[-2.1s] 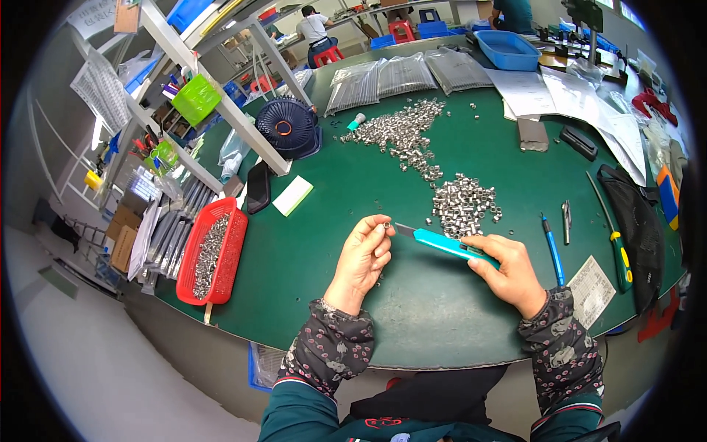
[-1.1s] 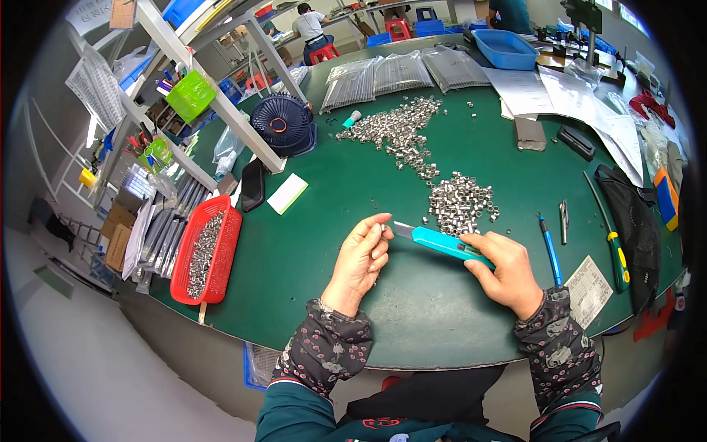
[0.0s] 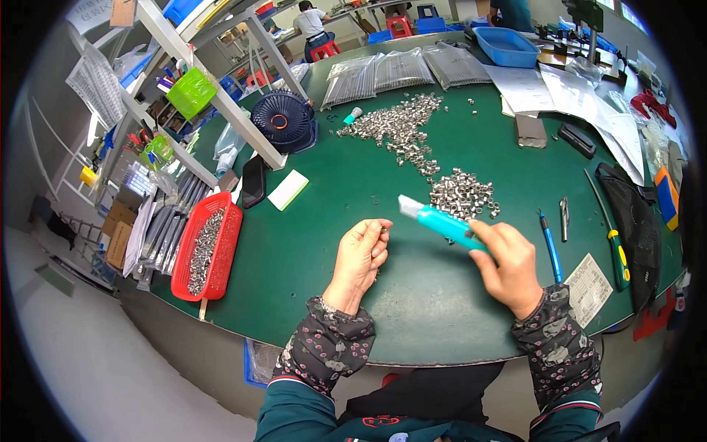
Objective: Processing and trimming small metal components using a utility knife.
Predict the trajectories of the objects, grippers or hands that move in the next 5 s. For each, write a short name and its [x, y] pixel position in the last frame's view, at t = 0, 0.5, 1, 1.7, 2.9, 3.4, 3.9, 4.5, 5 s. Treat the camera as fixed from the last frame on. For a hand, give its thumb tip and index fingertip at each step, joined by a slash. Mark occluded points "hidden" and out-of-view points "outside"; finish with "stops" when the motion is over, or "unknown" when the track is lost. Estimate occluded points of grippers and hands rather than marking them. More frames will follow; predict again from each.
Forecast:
turquoise utility knife: [445, 225] [442, 238] [450, 228] [463, 212] [438, 248] [436, 250] [433, 251] [441, 238] [439, 243]
left hand: [376, 221]/[387, 223] [368, 219]/[379, 219] [370, 221]/[384, 220] [409, 225]/[404, 218] [367, 222]/[381, 223] [368, 224]/[379, 225] [374, 224]/[384, 236] [369, 222]/[385, 223] [369, 224]/[382, 224]

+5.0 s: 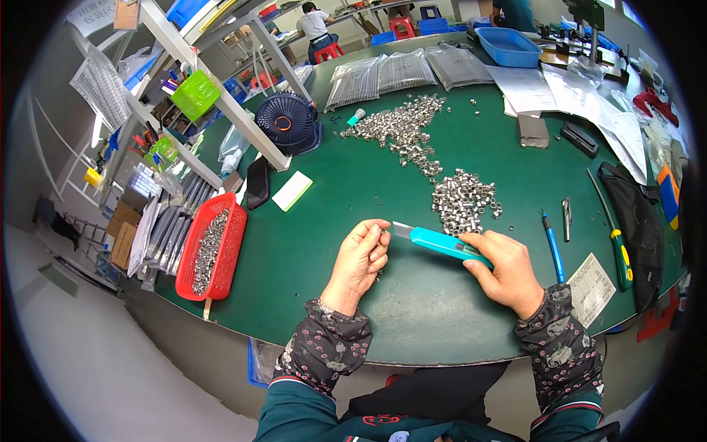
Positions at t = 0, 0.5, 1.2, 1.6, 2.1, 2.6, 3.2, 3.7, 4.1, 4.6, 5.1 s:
turquoise utility knife: [442, 243] [443, 244] [441, 246] [438, 250] [438, 247] [437, 249] [435, 243] [444, 227] [442, 239] [440, 246] [462, 204]
small silver metal component: [383, 230] [384, 231] [385, 230] [386, 235] [383, 228] [382, 231] [383, 228] [371, 223] [382, 226] [390, 230] [379, 238]
left hand: [373, 225]/[386, 224] [375, 225]/[388, 222] [376, 227]/[386, 225] [380, 228]/[389, 229] [375, 225]/[383, 224] [375, 224]/[382, 224] [377, 223]/[385, 224] [365, 220]/[371, 213] [378, 226]/[380, 218] [387, 233]/[388, 225] [381, 230]/[382, 225]
right hand: [470, 265]/[466, 239] [470, 266]/[466, 240] [467, 266]/[464, 241] [466, 269]/[462, 243] [465, 266]/[461, 245] [464, 266]/[460, 246] [468, 264]/[464, 235] [479, 253]/[472, 229] [470, 258]/[466, 235] [467, 262]/[463, 241] [484, 234]/[488, 205]

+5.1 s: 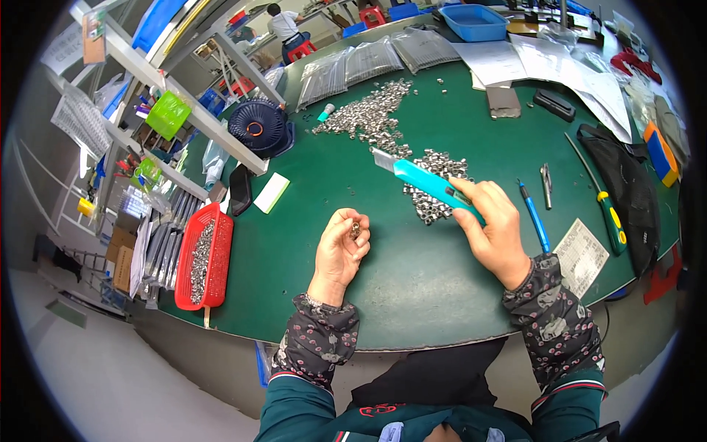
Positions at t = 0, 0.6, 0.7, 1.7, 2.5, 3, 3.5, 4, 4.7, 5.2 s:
turquoise utility knife: [429, 185] [435, 181] [435, 180] [417, 224] [422, 208] [420, 215] [418, 220] [419, 228] [418, 221] [418, 222]
left hand: [355, 220]/[356, 215] [424, 225]/[418, 218] [423, 224]/[416, 217] [358, 212]/[364, 205] [356, 212]/[363, 207] [355, 212]/[363, 205] [359, 213]/[362, 204] [364, 217]/[367, 208] [357, 213]/[361, 207] [354, 210]/[363, 203]
right hand: [456, 213]/[456, 183] [460, 209]/[461, 179] [460, 209]/[460, 179] [445, 239]/[440, 218] [453, 231]/[447, 203] unknown

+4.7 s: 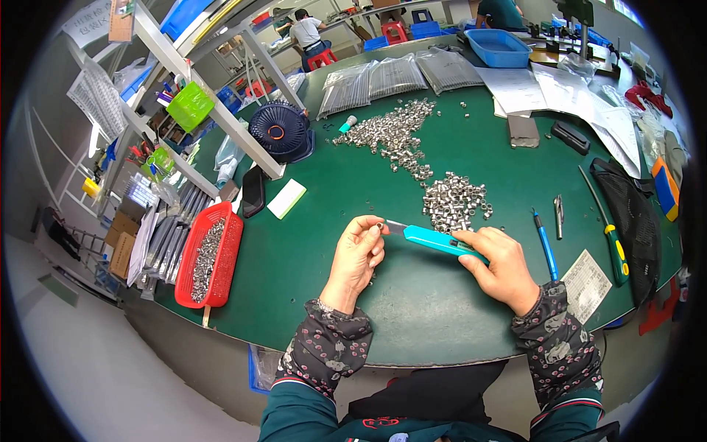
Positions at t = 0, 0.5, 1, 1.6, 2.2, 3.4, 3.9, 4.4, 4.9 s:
turquoise utility knife: [436, 241] [436, 241] [433, 250] [438, 230] [455, 208] [438, 241] [444, 231] [440, 237] [436, 245]
left hand: [375, 227]/[379, 221] [372, 224]/[381, 218] [371, 224]/[382, 228] [367, 223]/[380, 240] [424, 242]/[422, 234] [377, 225]/[384, 217] stops
right hand: [463, 260]/[460, 236] [463, 260]/[459, 238] [459, 266]/[454, 243] [466, 254]/[465, 229] [477, 236]/[480, 209] [462, 259]/[459, 237] [466, 253]/[464, 231] [466, 256]/[462, 235] [460, 262]/[457, 243]

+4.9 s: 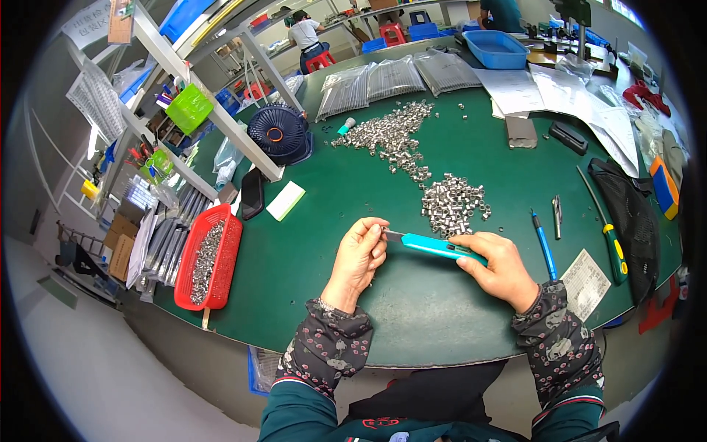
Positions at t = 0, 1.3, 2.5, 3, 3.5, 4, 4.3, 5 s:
small silver metal component: [384, 230] [381, 234] [369, 226] [375, 226] [383, 233] [373, 229] [374, 225] [382, 232]
left hand: [376, 225]/[385, 224] [369, 221]/[381, 234] [357, 218]/[373, 224] [364, 222]/[375, 222] [375, 223]/[383, 232] [365, 219]/[375, 231] [365, 220]/[374, 223] [375, 227]/[383, 226]

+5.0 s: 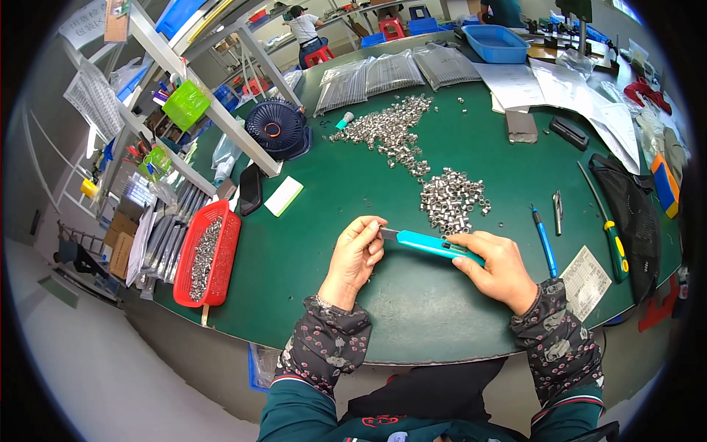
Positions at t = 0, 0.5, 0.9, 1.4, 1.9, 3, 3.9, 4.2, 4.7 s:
turquoise utility knife: [431, 245] [433, 235] [448, 213] [455, 205] [443, 223] [435, 238] [434, 240] [432, 242] [431, 246]
small silver metal component: [380, 228] [377, 228] [370, 238] hidden hidden hidden hidden hidden hidden
left hand: [373, 222]/[381, 221] [367, 216]/[379, 232] [368, 218]/[376, 225] [439, 243]/[431, 235] [378, 226]/[379, 222] [374, 217]/[382, 220] [373, 216]/[378, 228] [373, 218]/[376, 233] [377, 226]/[374, 243]
right hand: [457, 262]/[453, 240] [462, 255]/[459, 230] [473, 241]/[475, 215] [478, 231]/[482, 204] [471, 245]/[471, 219] [462, 255]/[459, 233] stops

